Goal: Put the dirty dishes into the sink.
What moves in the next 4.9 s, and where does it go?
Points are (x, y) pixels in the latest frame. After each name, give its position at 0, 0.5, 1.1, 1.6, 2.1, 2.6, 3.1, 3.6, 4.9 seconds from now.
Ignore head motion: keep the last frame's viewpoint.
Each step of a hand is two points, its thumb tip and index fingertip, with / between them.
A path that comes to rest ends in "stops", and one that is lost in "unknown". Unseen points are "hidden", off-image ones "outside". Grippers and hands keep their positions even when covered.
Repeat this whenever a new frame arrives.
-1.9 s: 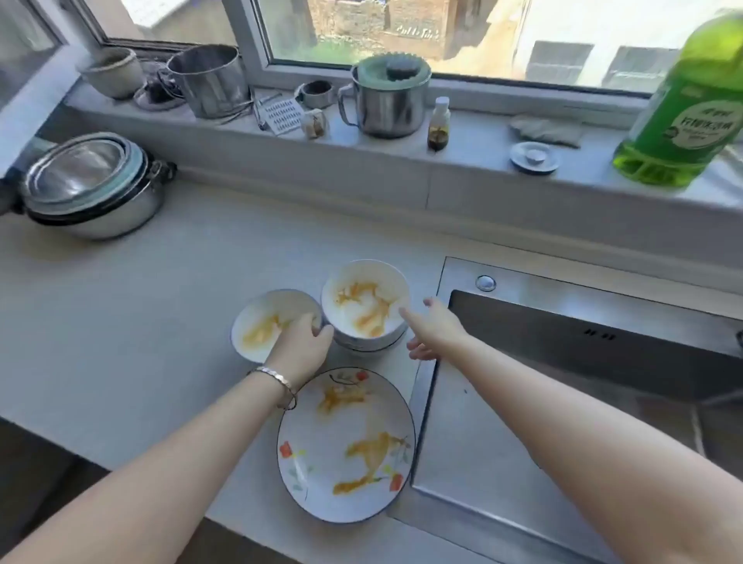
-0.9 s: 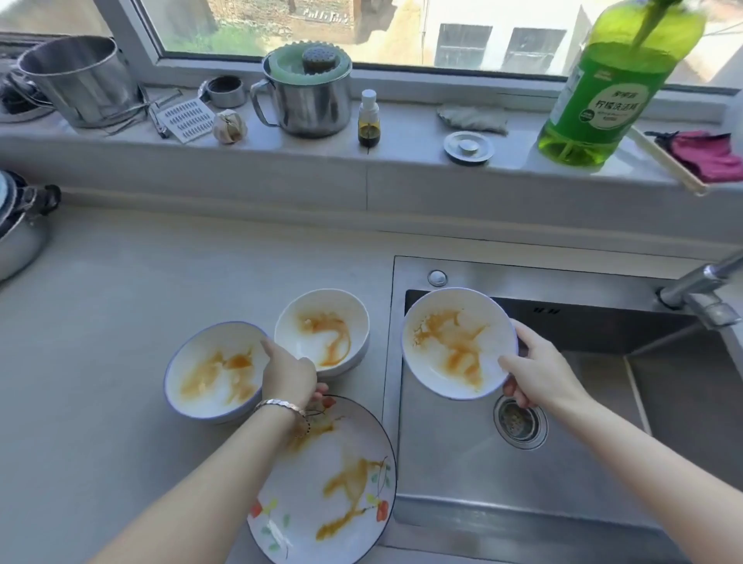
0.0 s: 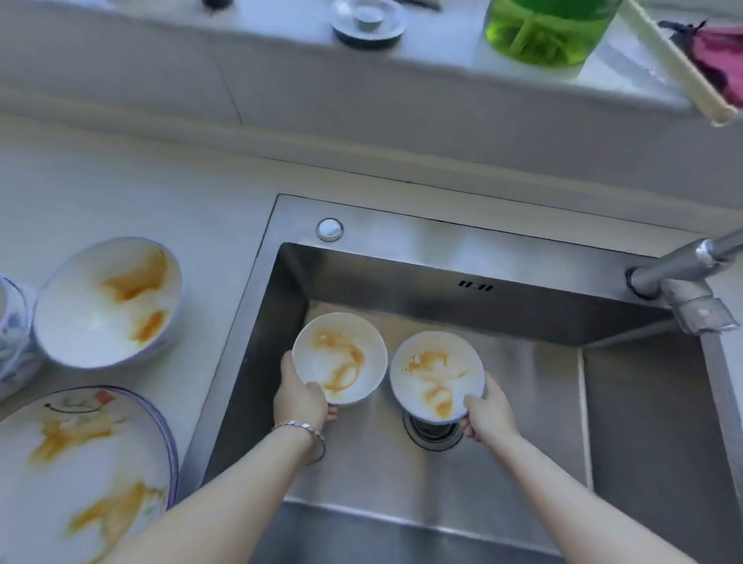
white bowl with blue rim: (437, 377) (424, 359) stops
white bowl with blue rim: (108, 303) (108, 303) (108, 303) (117, 298) (390, 404) (461, 484) (423, 460) (424, 469) (424, 469)
blue-patterned white bowl: (9, 314) outside outside outside (222, 369) (334, 462) (323, 445) stops
floral plate: (75, 483) (75, 483) (75, 483) (75, 483) (75, 483) (75, 483) (75, 483) (75, 483) (551, 461)
left hand: (301, 392)/(301, 350) (316, 374)/(296, 344) outside outside (89, 434)/(90, 406) (284, 488)/(295, 449) (283, 456)/(286, 419) (213, 450)/(235, 439) (481, 417)/(495, 393)
right hand: (473, 403)/(468, 371) (447, 392)/(454, 377) (109, 327)/(169, 314) (175, 320)/(171, 320) (459, 434)/(436, 411) (514, 499)/(492, 486) (465, 472)/(453, 454) (324, 451)/(324, 443) (612, 465)/(600, 461)

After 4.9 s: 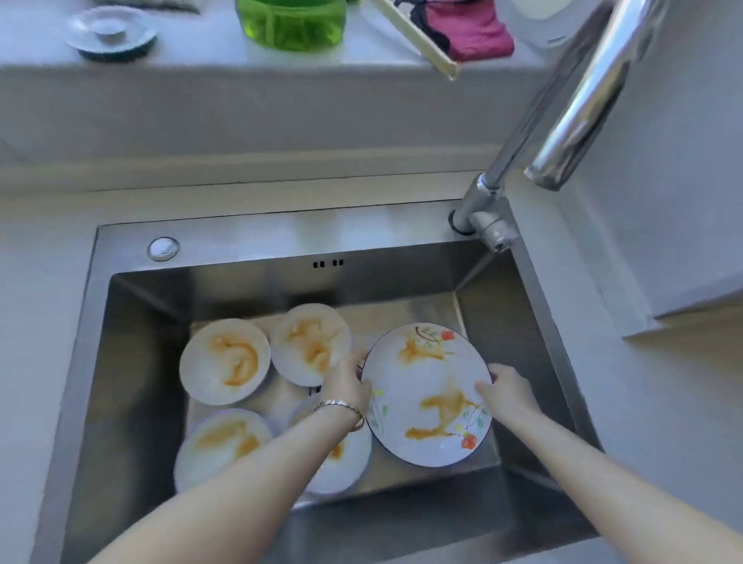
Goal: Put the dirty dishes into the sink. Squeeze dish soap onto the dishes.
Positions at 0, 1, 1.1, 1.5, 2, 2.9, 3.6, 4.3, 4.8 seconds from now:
blue-patterned white bowl: outside outside outside outside outside (407, 378) (429, 379) hidden hidden
floral plate: (426, 394) (450, 435) stops
green dish soap pump bottle: (291, 21) (291, 21) (291, 21) (291, 21) (291, 21) (291, 21) (291, 21) (291, 21) outside
left hand: (362, 378)/(374, 353) (190, 403)/(202, 395) (23, 462)/(25, 472) outside outside (361, 405)/(364, 363) (297, 416)/(305, 401) (55, 61)/(89, 53) outside
right hand: (478, 380)/(471, 380) (347, 384)/(345, 385) (263, 387)/(266, 379) (9, 442)/(31, 424) (189, 433)/(203, 426) (454, 395)/(438, 394) (462, 390)/(465, 407) outside outside

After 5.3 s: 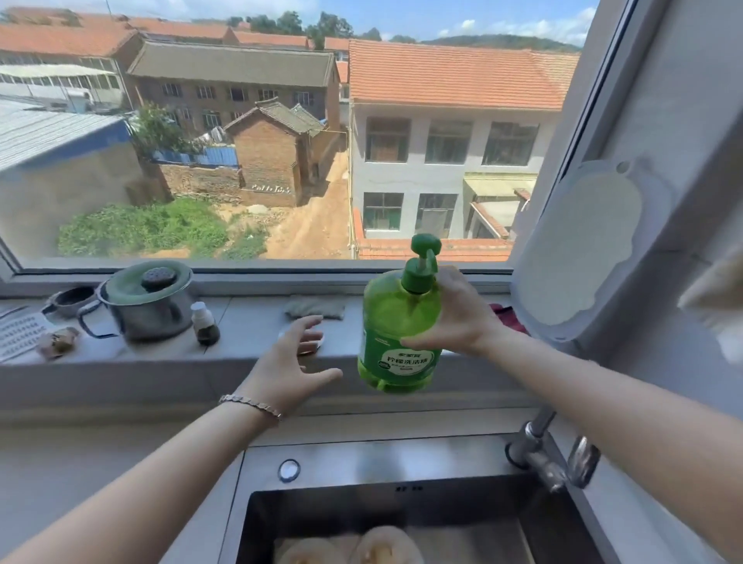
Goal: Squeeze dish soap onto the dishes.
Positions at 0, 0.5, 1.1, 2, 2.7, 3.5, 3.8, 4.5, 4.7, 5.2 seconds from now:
green dish soap pump bottle: (401, 329) outside outside outside outside outside outside outside stops
left hand: (340, 373)/(325, 320) outside outside outside outside outside outside outside outside outside
right hand: (401, 339)/(406, 284) outside outside outside outside (411, 562)/(405, 539) (416, 554)/(408, 540) (417, 555)/(410, 527) (421, 561)/(413, 541) (416, 560)/(410, 539)

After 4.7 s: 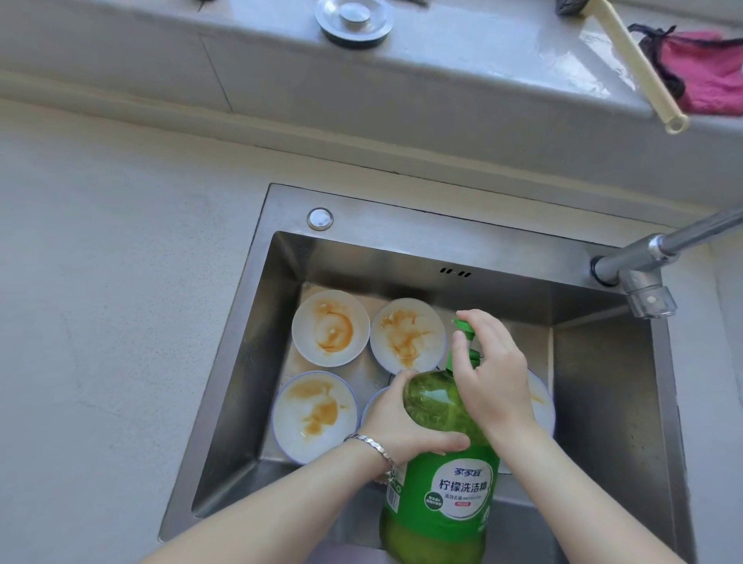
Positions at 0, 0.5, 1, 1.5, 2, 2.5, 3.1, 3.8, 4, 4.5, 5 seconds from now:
green dish soap pump bottle: (442, 465) (445, 463) (387, 461) (332, 449) (332, 445) (346, 455) outside outside outside outside outside
left hand: (471, 448)/(431, 378) (468, 445)/(437, 384) (414, 441)/(386, 373) (358, 422)/(335, 357) (356, 417)/(337, 361) (372, 430)/(351, 365) outside/(427, 510) outside/(429, 512) outside/(440, 518) outside/(372, 498) outside/(314, 472)
right hand: (460, 337)/(456, 318) (454, 335)/(451, 316) (394, 333)/(404, 292) (358, 325)/(354, 303) (350, 331)/(354, 298) (355, 336)/(369, 285) (465, 460)/(454, 413) (459, 466)/(457, 423) (475, 458)/(464, 426) (391, 440)/(388, 393) (336, 424)/(321, 401)

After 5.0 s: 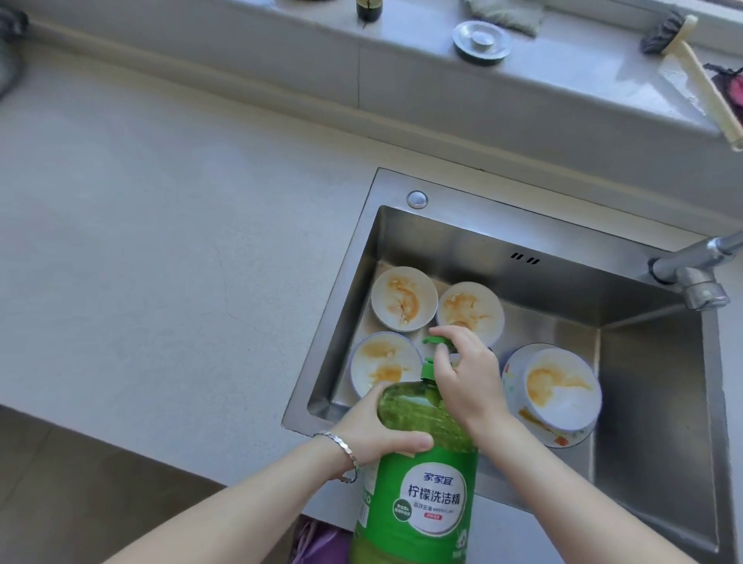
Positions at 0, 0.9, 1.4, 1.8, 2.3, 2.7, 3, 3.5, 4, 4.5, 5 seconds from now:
blue-patterned white bowl: (561, 390) (561, 390) (561, 390) (561, 390) (561, 390) (561, 390) (561, 390) (561, 390) (561, 390) (557, 382) (435, 338)
green dish soap pump bottle: (418, 477) (491, 474) (634, 531) (641, 520) (647, 516) (662, 509) (665, 488) outside (727, 425) (713, 441) (665, 423)
left hand: (432, 447)/(409, 390) (519, 446)/(489, 380) (674, 509)/(621, 440) (682, 499)/(625, 433) (693, 489)/(627, 428) (687, 485)/(653, 429) (686, 466)/(658, 409) (692, 448)/(667, 389) (534, 394)/(509, 384) (519, 393)/(520, 382) (415, 374)/(413, 358)
right hand: (440, 345)/(427, 328) (522, 347)/(534, 309) (672, 404)/(664, 381) (682, 406)/(670, 381) (674, 403)/(677, 369) (696, 406)/(692, 385) (693, 383)/(706, 356) outside outside (736, 422)/(726, 421) (691, 404)/(671, 403)

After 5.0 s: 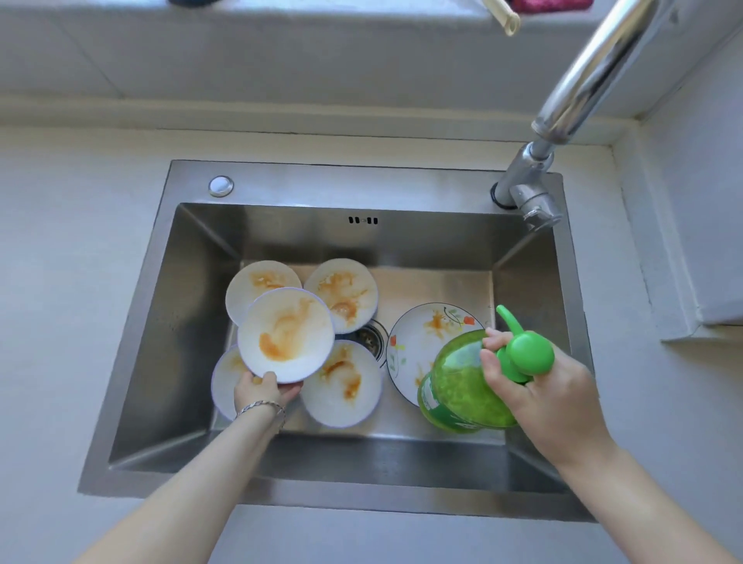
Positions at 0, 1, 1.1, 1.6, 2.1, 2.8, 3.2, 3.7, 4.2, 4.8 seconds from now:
floral plate: (427, 343) (427, 343) (427, 343) (427, 343) (427, 343) (427, 343) (427, 343) (427, 343) (446, 356) (456, 364)
green dish soap pump bottle: (470, 379) (447, 378) (451, 381) (476, 462) (480, 470) (478, 452) (469, 446) (363, 368) (361, 343) (353, 349)
left hand: (271, 381)/(270, 363) (437, 441)/(423, 331) (474, 422)/(444, 300) (515, 443)/(473, 362) (514, 445)/(472, 379) (525, 422)/(475, 359) (508, 420)/(474, 354) (393, 398)/(354, 302) (388, 371)/(341, 291) (378, 380)/(333, 301)
right hand: (484, 352)/(484, 352) (457, 301)/(465, 313) (469, 272)/(479, 295) (470, 314)/(491, 258) (515, 336)/(508, 311) (520, 322)/(520, 292) (515, 321)/(526, 282) (491, 383)/(494, 386) (465, 394)/(474, 401) (495, 398)/(487, 396)

